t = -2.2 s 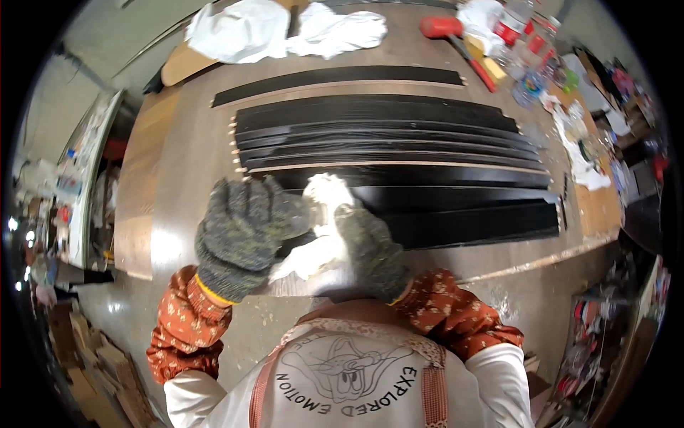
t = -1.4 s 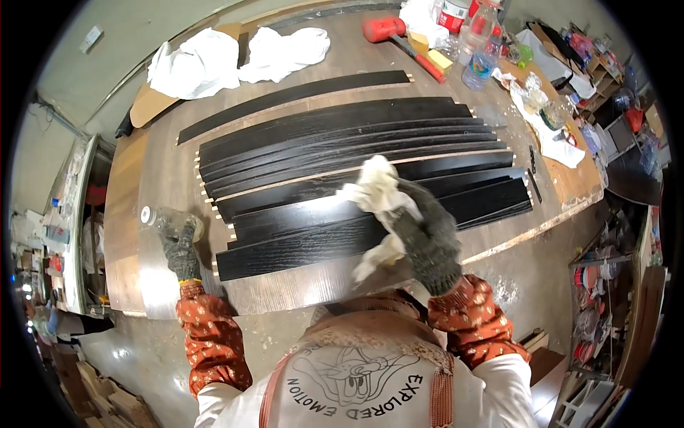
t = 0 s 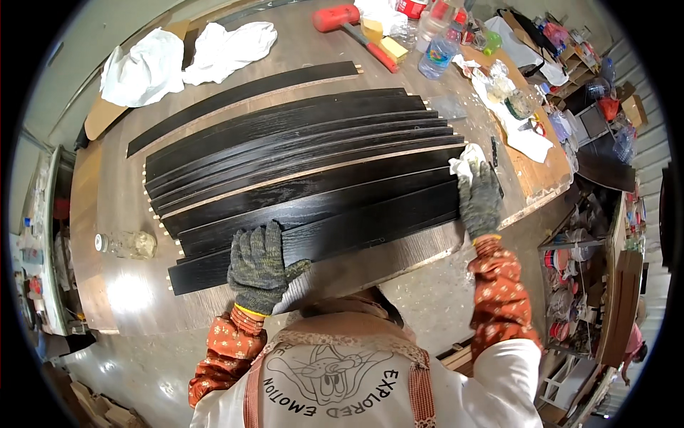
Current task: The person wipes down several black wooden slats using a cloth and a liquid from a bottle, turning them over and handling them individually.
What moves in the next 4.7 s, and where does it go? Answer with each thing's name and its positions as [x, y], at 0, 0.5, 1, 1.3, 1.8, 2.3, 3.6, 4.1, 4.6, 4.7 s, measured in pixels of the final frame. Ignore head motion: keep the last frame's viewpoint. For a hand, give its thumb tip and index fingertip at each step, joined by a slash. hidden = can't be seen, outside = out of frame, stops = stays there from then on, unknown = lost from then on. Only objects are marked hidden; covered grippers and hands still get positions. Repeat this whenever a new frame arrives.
stained white wiping cloth: [468, 164] [429, 177] [377, 190] [243, 230] [186, 246] [171, 256] [165, 255] [179, 250] [179, 248] [182, 245]
left hand: [304, 260]/[273, 222] [303, 258]/[272, 222] [267, 285]/[263, 269] [276, 283]/[262, 267] [273, 282]/[264, 263] [276, 281]/[265, 262] [271, 281]/[257, 265] [265, 273]/[252, 259] [268, 277]/[253, 264] [273, 276]/[257, 263]
right hand: [460, 183]/[466, 163] [423, 205]/[425, 177] [389, 224]/[379, 196] [271, 249]/[247, 234] [218, 259]/[196, 252] [188, 261]/[178, 247] [173, 259]/[170, 241] [190, 259]/[182, 232] [186, 252]/[182, 232] [190, 253]/[184, 245]

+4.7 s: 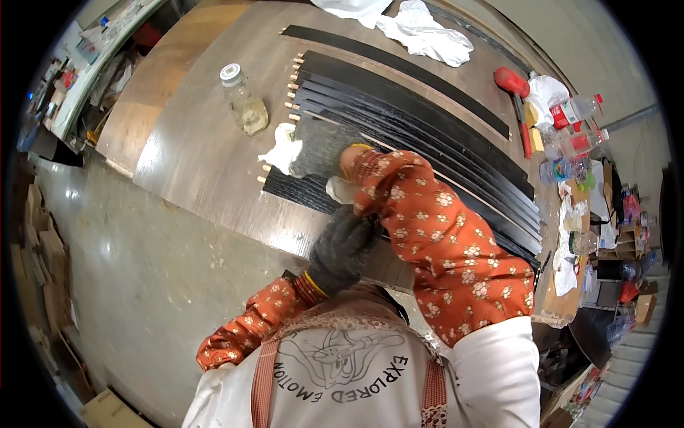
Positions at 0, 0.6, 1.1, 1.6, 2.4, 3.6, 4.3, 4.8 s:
stained white wiping cloth: [283, 150] [492, 226] [518, 254] [547, 283] [553, 263] [355, 181] [541, 265] [561, 245]
black wooden slat with dowels: [310, 193] [310, 193] [310, 193] [455, 245] [449, 246] [434, 248] [444, 250] [417, 227]
left hand: [372, 239]/[374, 220] [352, 238]/[360, 221] [385, 246]/[408, 208] [400, 248]/[417, 203] [393, 246]/[413, 205] [274, 211]/[268, 157] [342, 233]/[363, 185] [386, 244]/[412, 202]
right hand: [289, 163]/[281, 151] [483, 248]/[498, 239] [510, 266]/[518, 260] [543, 288]/[552, 289] [544, 276]/[557, 271] [360, 208]/[368, 183] [549, 272]/[552, 274] [565, 248]/[572, 247]

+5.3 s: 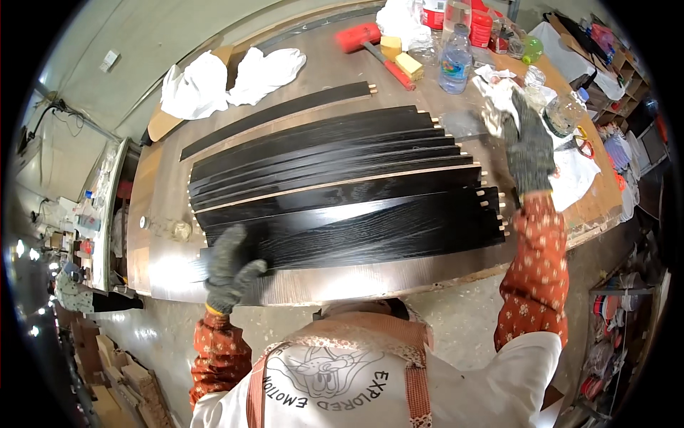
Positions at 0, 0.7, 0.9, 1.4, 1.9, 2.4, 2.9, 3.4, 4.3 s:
clear bottle with white cap: [168, 228] [170, 225] [189, 210] [219, 226] [170, 220] [162, 226] stops
stained white wiping cloth: [499, 107] [377, 194] [356, 202] [287, 240] [293, 209] [292, 232] [445, 197] [513, 211] [208, 264]
black wooden slat with dowels: [358, 238] [358, 238] [358, 238] [358, 238] [358, 238] [358, 238] [358, 238] [358, 238] [383, 231]
left hand: [256, 264]/[237, 232] [182, 220]/[160, 216] [202, 217]/[181, 193] [250, 222]/[245, 206] [180, 216]/[164, 210] [266, 261]/[245, 231] [278, 265]/[262, 234] [246, 258]/[233, 233] [210, 269]/[196, 247]
right hand: [508, 117]/[516, 95] [378, 203]/[384, 180] [362, 202]/[373, 179] [284, 239]/[290, 213] [288, 227]/[304, 188] [294, 258]/[298, 228] [416, 214]/[441, 190] [534, 194]/[537, 176] [224, 283]/[210, 274]

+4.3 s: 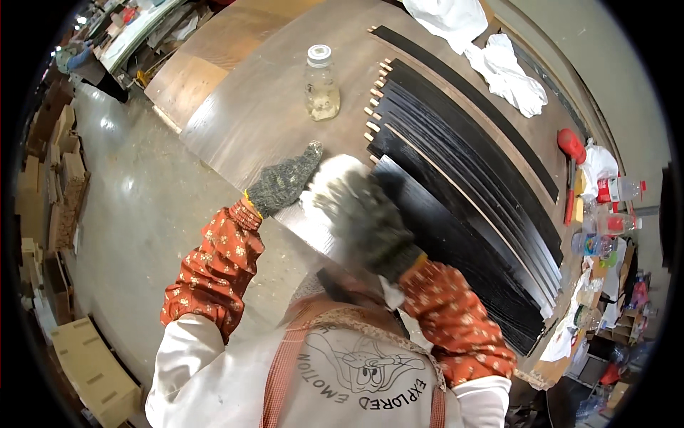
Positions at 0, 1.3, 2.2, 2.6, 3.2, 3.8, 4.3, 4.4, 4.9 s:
stained white wiping cloth: [331, 187] [396, 176] [517, 320] [510, 311] [505, 308] [510, 306] [489, 284] [513, 306] [538, 342]
black wooden slat with dowels: [438, 260] [467, 285] [463, 262] [482, 263] [491, 117] [500, 116] [492, 104] stops
black wooden slat with dowels: hidden hidden [487, 306] [487, 306] [487, 306] [487, 306] [487, 306] [487, 306] [470, 301]
left hand: [305, 180]/[316, 144] [418, 275]/[439, 248] [431, 259]/[433, 221] [436, 265]/[467, 216] [460, 103]/[473, 85] [464, 103]/[490, 88] [428, 283]/[457, 256] [423, 283]/[453, 257] [415, 286]/[451, 258]
right hand: [336, 228]/[325, 201] [399, 224]/[418, 185] [514, 332]/[529, 325] [506, 323]/[520, 316] [499, 321]/[514, 315] [505, 316]/[516, 311] [475, 300]/[489, 292] [504, 318]/[514, 311] [536, 348]/[547, 344]

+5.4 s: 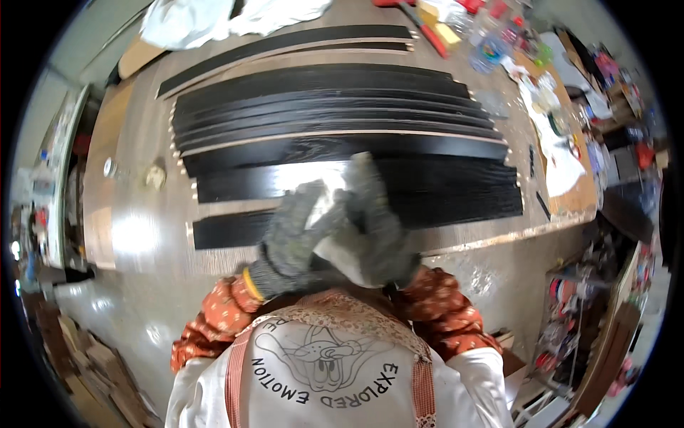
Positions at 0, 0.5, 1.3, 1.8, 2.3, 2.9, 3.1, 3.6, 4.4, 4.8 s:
stained white wiping cloth: [333, 219] [227, 224] [148, 253] [176, 263] [228, 217] [354, 202] [306, 198] [546, 196] [566, 170] [528, 120]
black wooden slat with dowels: [411, 212] [411, 212] [411, 212] [311, 218] [328, 215] [373, 216] stops
left hand: [333, 236]/[336, 195] [242, 244]/[232, 221] [149, 261]/[147, 262] [187, 280]/[177, 271] [225, 236]/[219, 222] [344, 216]/[336, 195] [306, 230]/[286, 190] [271, 214]/[260, 199] [257, 218]/[250, 203] [250, 218]/[244, 202]
right hand: [328, 227]/[328, 193] [432, 188]/[440, 166] [411, 232]/[409, 194] [420, 216]/[415, 200] [401, 194]/[392, 177] [364, 220]/[363, 176] [296, 230]/[296, 193] [559, 191]/[559, 186] [579, 171]/[585, 162] [536, 212]/[533, 203]

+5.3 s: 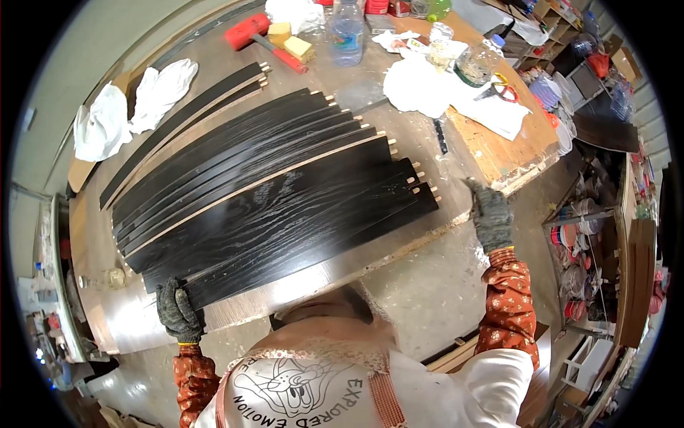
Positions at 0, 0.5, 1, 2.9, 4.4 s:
black wooden slat with dowels: [310, 249] [302, 255] [283, 257] [290, 252] [284, 254]
thin black scraper blade: [468, 184] [410, 185] [357, 202] [207, 290] [281, 261]
left hand: [179, 293]/[174, 281] [188, 294]/[176, 281] [212, 312]/[191, 277] [195, 324]/[172, 291] [191, 324]/[170, 298]
right hand: [478, 205]/[473, 182] [417, 200]/[417, 187] [368, 206]/[374, 201] [245, 282]/[254, 276] [314, 266]/[311, 242]

